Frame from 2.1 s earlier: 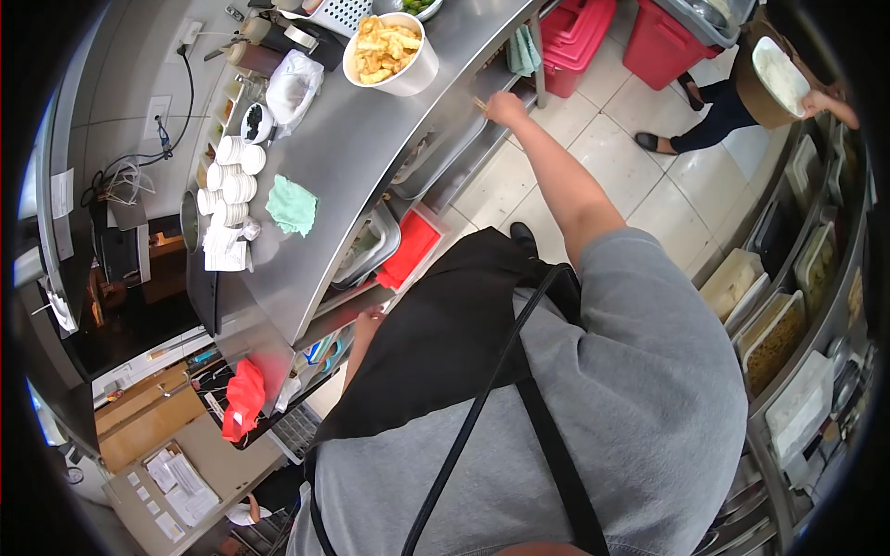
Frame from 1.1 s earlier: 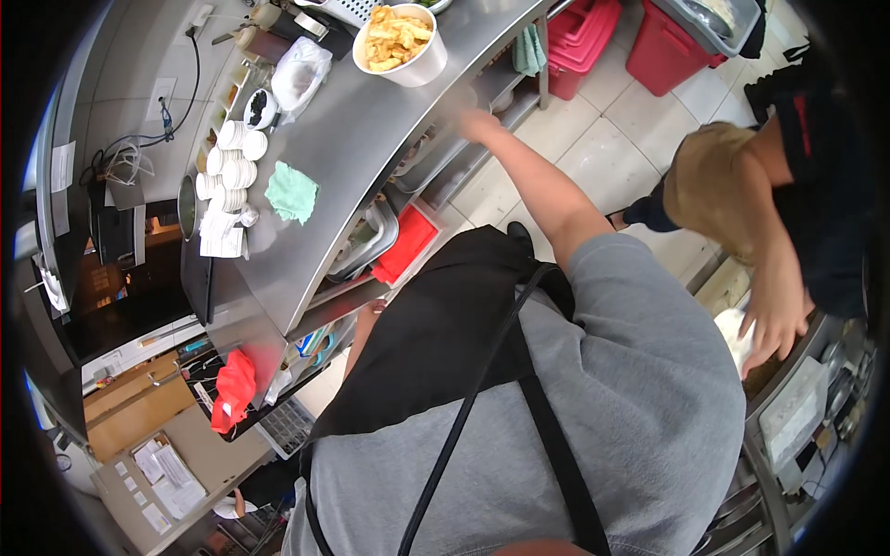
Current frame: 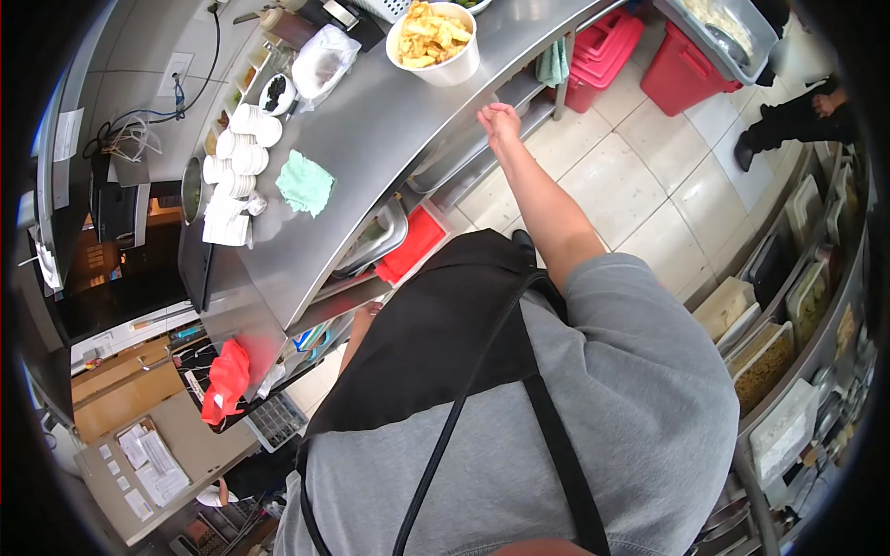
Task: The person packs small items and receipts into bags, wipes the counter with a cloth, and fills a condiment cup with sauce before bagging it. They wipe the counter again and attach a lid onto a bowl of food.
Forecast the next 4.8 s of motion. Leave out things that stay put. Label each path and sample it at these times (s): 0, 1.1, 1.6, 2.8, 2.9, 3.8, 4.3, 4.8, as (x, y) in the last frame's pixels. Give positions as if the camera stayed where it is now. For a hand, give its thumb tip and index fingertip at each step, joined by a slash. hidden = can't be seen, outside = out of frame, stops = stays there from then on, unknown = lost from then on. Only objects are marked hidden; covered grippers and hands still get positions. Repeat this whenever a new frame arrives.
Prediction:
white paper bowl of fried food: (434, 43) (434, 43) (434, 43) (383, 62) (350, 76) (241, 138) (257, 190) (286, 190)
green cleaning cloth: (305, 183) (305, 183) (313, 142) (515, 32) (505, 35) (388, 86) (458, 58) (521, 42)
left hand: (384, 313)/(380, 307) (385, 290)/(382, 284) (307, 245)/(313, 229) (346, 79)/(346, 78) (315, 100)/(316, 99) (233, 179)/(233, 172) (243, 231)/(241, 229) (272, 227)/(269, 226)
right hand: (484, 109)/(493, 105) (386, 180)/(388, 179) (310, 177)/(295, 162) (502, 28)/(491, 8) (494, 45)/(481, 29) (370, 95)/(350, 84) (299, 194)/(292, 188) (508, 56)/(488, 34)

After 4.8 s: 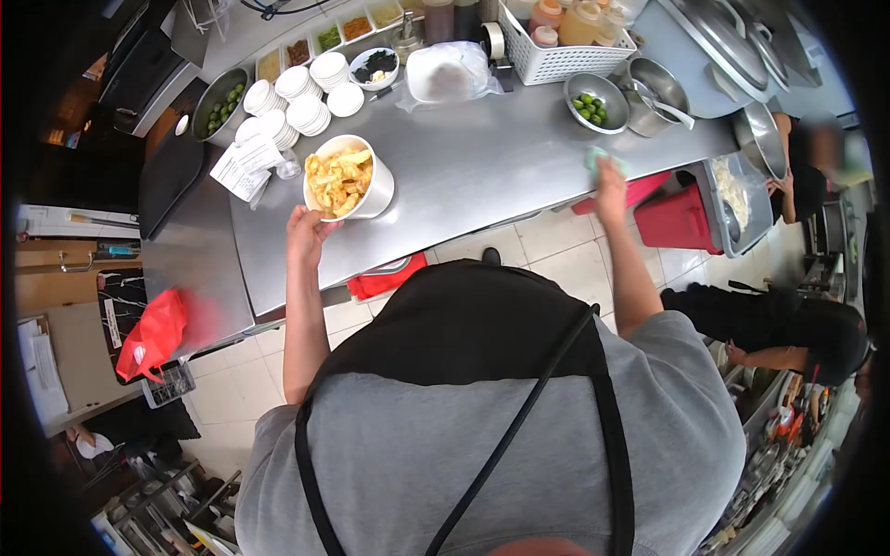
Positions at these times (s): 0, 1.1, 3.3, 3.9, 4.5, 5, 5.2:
white paper bowl of fried food: (348, 179) (379, 163) (331, 163) (370, 165) (370, 175) (372, 179) (371, 170)
green cleaning cloth: (602, 164) (489, 154) stops
clear round plastic lid: hidden hidden outside (370, 123) (376, 167) (376, 173) (375, 165)
left hand: (321, 212)/(317, 210) (346, 183)/(336, 175) outside (348, 188)/(350, 181) (335, 165)/(340, 165) (342, 172)/(334, 164) (338, 162)/(337, 157)

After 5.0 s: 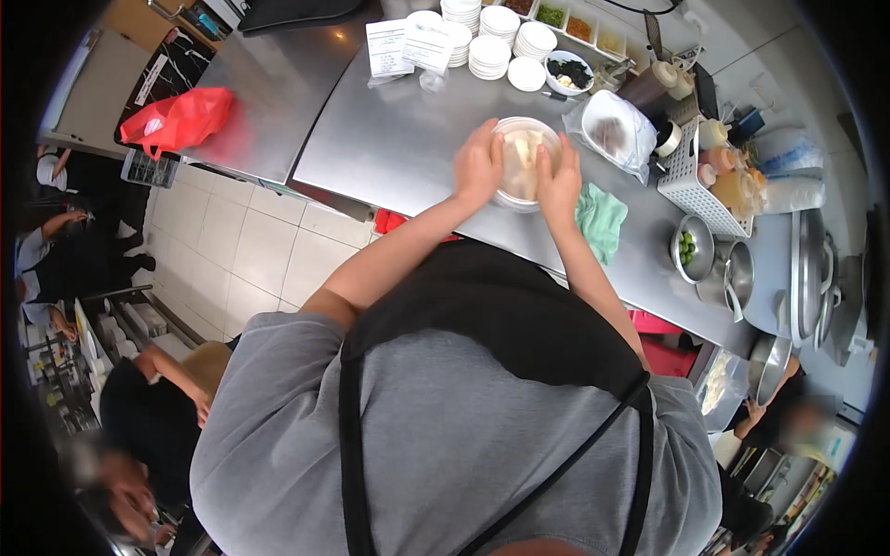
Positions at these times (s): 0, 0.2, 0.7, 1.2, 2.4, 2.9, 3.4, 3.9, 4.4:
white paper bowl of fried food: (521, 167) (525, 158) (523, 164) (520, 166) (518, 167) (523, 163) (514, 147) stops
clear round plastic lid: (521, 161) (524, 155) (523, 162) (519, 165) (517, 165) (523, 158) (516, 143) stops
strip of clear tape: hidden hidden hidden hidden hidden hidden (655, 165) (649, 282) (626, 283)
left hand: (499, 136)/(497, 123) (503, 125)/(501, 119) (515, 120)/(510, 120) (513, 119)/(510, 125) (520, 119)/(511, 127) (528, 149)/(526, 112) (661, 186)/(657, 184) (664, 169)/(656, 175) (668, 163)/(665, 159)
right hand: (542, 148)/(564, 135) (545, 142)/(567, 128) (553, 130)/(551, 137) (550, 132)/(549, 142) (540, 125)/(537, 128) (540, 150)/(567, 123) (667, 163)/(665, 164) (642, 267)/(637, 265) (629, 286)/(627, 285)

